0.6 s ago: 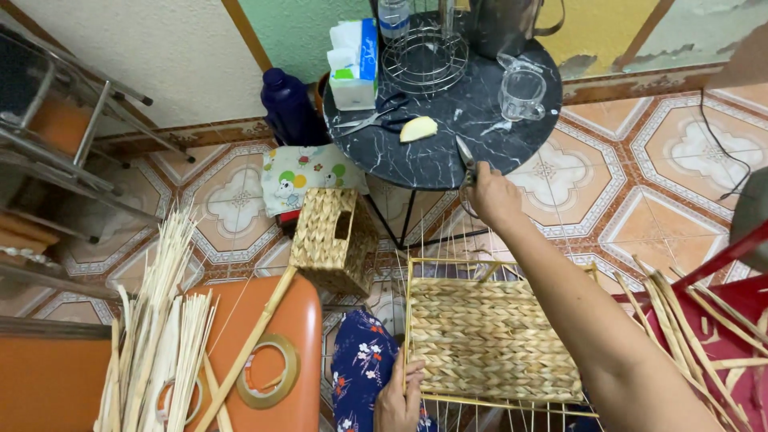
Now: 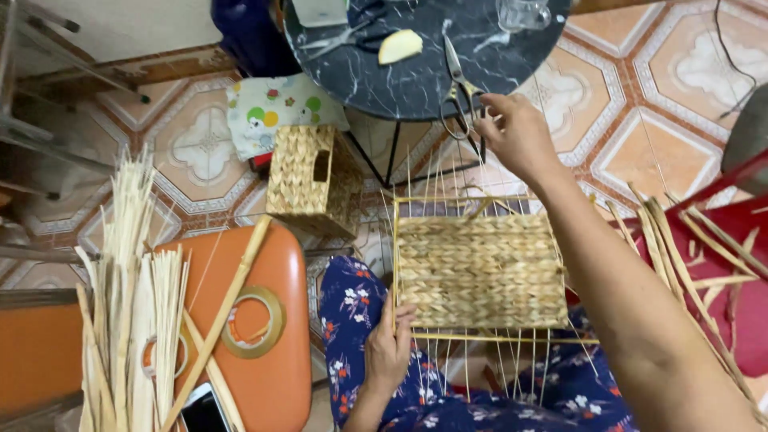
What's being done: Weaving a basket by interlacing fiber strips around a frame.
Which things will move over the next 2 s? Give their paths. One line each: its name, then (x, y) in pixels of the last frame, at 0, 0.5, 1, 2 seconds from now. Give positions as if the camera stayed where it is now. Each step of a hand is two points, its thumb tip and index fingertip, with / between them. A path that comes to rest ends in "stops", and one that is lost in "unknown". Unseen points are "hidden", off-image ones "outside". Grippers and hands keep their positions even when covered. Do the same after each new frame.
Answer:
large metal scissors: (460, 88) (502, 110) stops
partly woven basket on rectangular frame: (480, 271) (501, 282) (541, 306) (574, 355)
left hand: (404, 320)/(391, 290) (409, 321)/(400, 285) (424, 377)/(412, 318) outside/(408, 387)
right hand: (483, 127)/(487, 102) (627, 353)/(631, 323) (664, 392)/(665, 367) outside

